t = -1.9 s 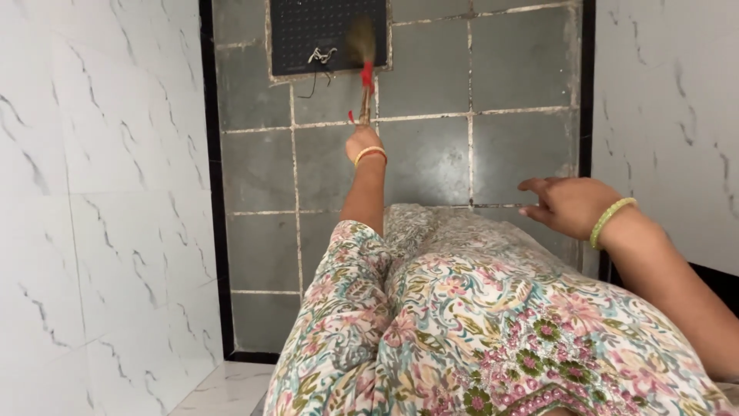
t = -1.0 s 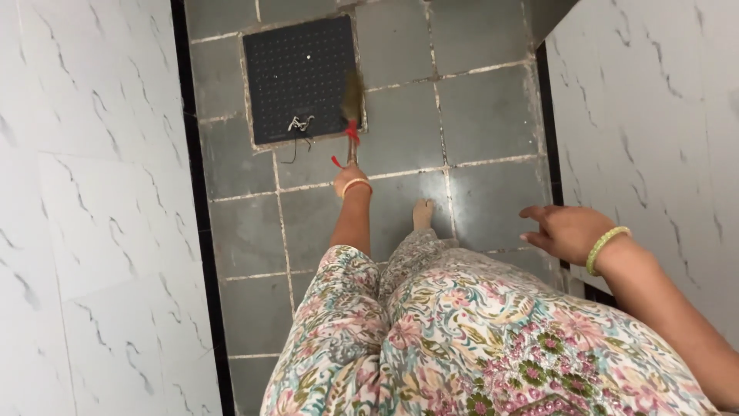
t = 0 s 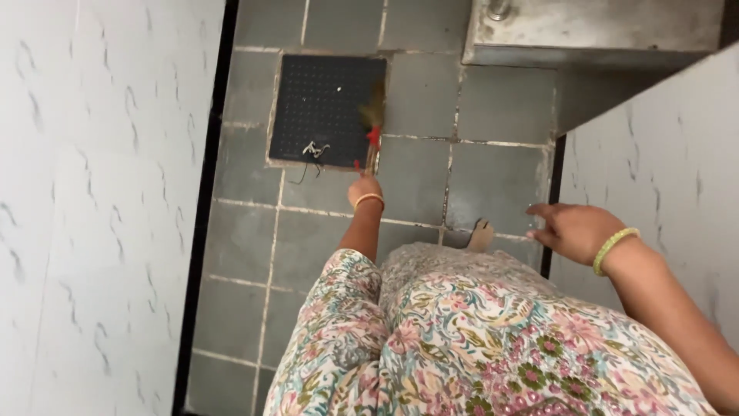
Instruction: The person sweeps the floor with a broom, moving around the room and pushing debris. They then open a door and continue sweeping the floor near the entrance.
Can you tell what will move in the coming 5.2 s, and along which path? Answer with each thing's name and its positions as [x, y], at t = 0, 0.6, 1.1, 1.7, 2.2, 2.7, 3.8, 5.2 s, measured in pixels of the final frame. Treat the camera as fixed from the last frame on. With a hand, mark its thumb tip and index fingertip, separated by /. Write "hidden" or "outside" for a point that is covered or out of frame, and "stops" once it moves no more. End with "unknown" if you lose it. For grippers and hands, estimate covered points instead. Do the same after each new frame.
grass broom with red and blue handle: [374, 136] [497, 113] [425, 92] [336, 89] [358, 21] [369, 79] outside [281, 146]
left hand: [366, 175]/[365, 184] [456, 151]/[452, 154] [407, 157]/[397, 164] [341, 144]/[344, 150] [375, 100]/[379, 95] [310, 151]/[311, 140] [328, 110]/[323, 99] [268, 165]/[263, 155]
right hand: [534, 233]/[534, 210] [607, 175]/[599, 156] [590, 148]/[580, 131] [471, 116]/[465, 105] [392, 83]/[398, 85] [418, 27]/[422, 20] outside [321, 88]/[320, 82]

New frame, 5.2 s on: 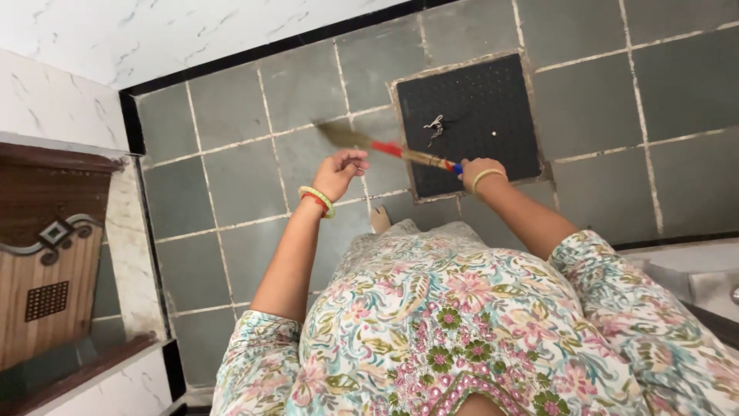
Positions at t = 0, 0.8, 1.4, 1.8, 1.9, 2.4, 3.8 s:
grass broom with red and blue handle: [388, 149] [356, 90] [389, 84] [237, 114] [219, 128] [275, 55] [299, 90]
left hand: [353, 166]/[363, 155] [289, 151]/[299, 140] [233, 179]/[239, 166] [214, 189]/[218, 177] [206, 196]/[208, 186] [161, 168]/[166, 161] [127, 103]/[135, 96]
right hand: [460, 173]/[468, 167] [418, 141]/[430, 136] [410, 122]/[417, 121] [313, 125]/[317, 120] [287, 124]/[291, 119] [320, 78]/[327, 75] [325, 123]/[335, 127]

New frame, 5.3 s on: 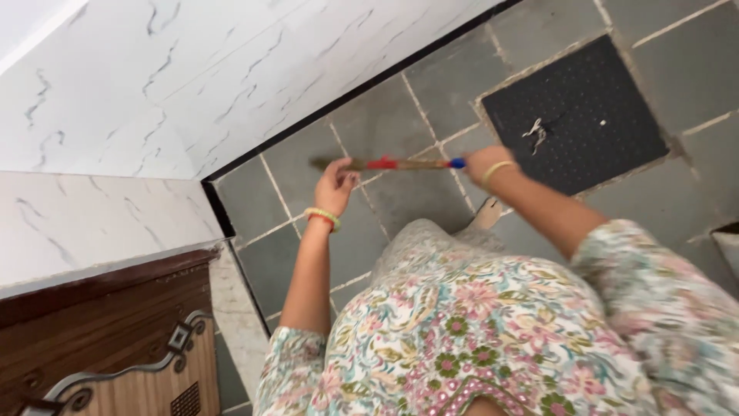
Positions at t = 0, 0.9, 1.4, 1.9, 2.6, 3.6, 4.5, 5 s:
grass broom with red and blue handle: [383, 164] [568, 45] [612, 30] outside outside outside outside outside
left hand: [351, 177]/[349, 161] [462, 93]/[464, 80] [496, 39]/[499, 29] outside outside outside outside outside
right hand: [468, 169]/[470, 162] [637, 101]/[653, 104] [698, 65]/[724, 66] outside outside outside outside outside

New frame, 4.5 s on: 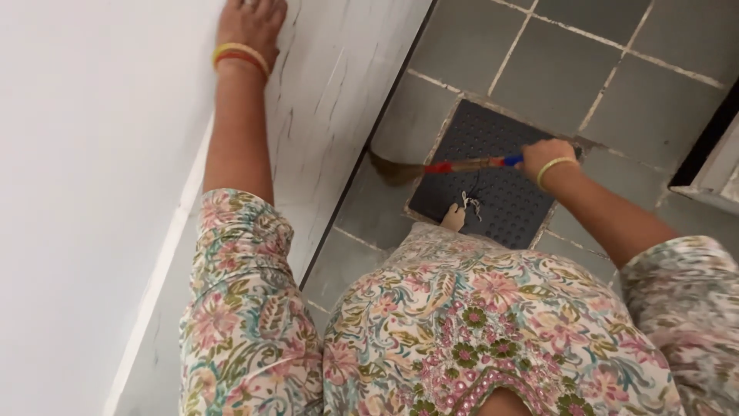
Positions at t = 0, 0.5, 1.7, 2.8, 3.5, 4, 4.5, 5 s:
grass broom with red and blue handle: [439, 169] [501, 60] [444, 114] [508, 27] [561, 83] [559, 90] outside [535, 8]
left hand: [277, 32]/[280, 4] [294, 50]/outside [288, 43]/outside [289, 42]/[291, 0] [288, 47]/[291, 3] [316, 30]/outside outside outside
right hand: [516, 166]/[529, 158] [541, 128]/[562, 133] [520, 141]/[526, 143] [530, 68]/[533, 73] [617, 124]/[620, 129] [649, 130]/[667, 137] [612, 88]/[628, 84] [592, 51]/[595, 59]

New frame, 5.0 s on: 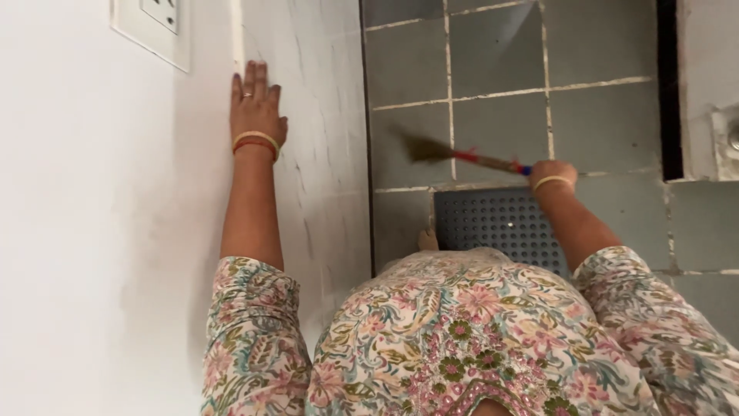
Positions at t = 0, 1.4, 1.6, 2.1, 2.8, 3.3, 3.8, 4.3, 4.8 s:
grass broom with red and blue handle: [465, 156] [431, 52] outside outside outside outside outside outside outside
left hand: [284, 119]/[273, 87] outside outside outside outside outside outside outside outside
right hand: [535, 174]/[541, 176] [489, 68]/[497, 72] [509, 35]/[523, 45] outside outside outside outside outside outside

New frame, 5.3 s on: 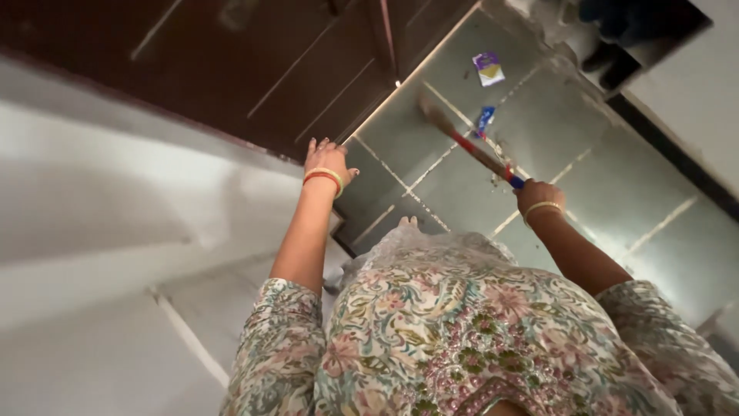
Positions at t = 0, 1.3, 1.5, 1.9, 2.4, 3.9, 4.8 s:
grass broom with red and blue handle: [465, 143] [652, 195] [676, 343] [568, 315] [580, 267] [482, 244] [442, 199]
right hand: [514, 192]/[529, 194] [633, 303]/[641, 318] [621, 392]/[623, 407] [543, 368]/[544, 373] [562, 372]/[571, 381] [495, 295]/[502, 301] [466, 251]/[477, 262]

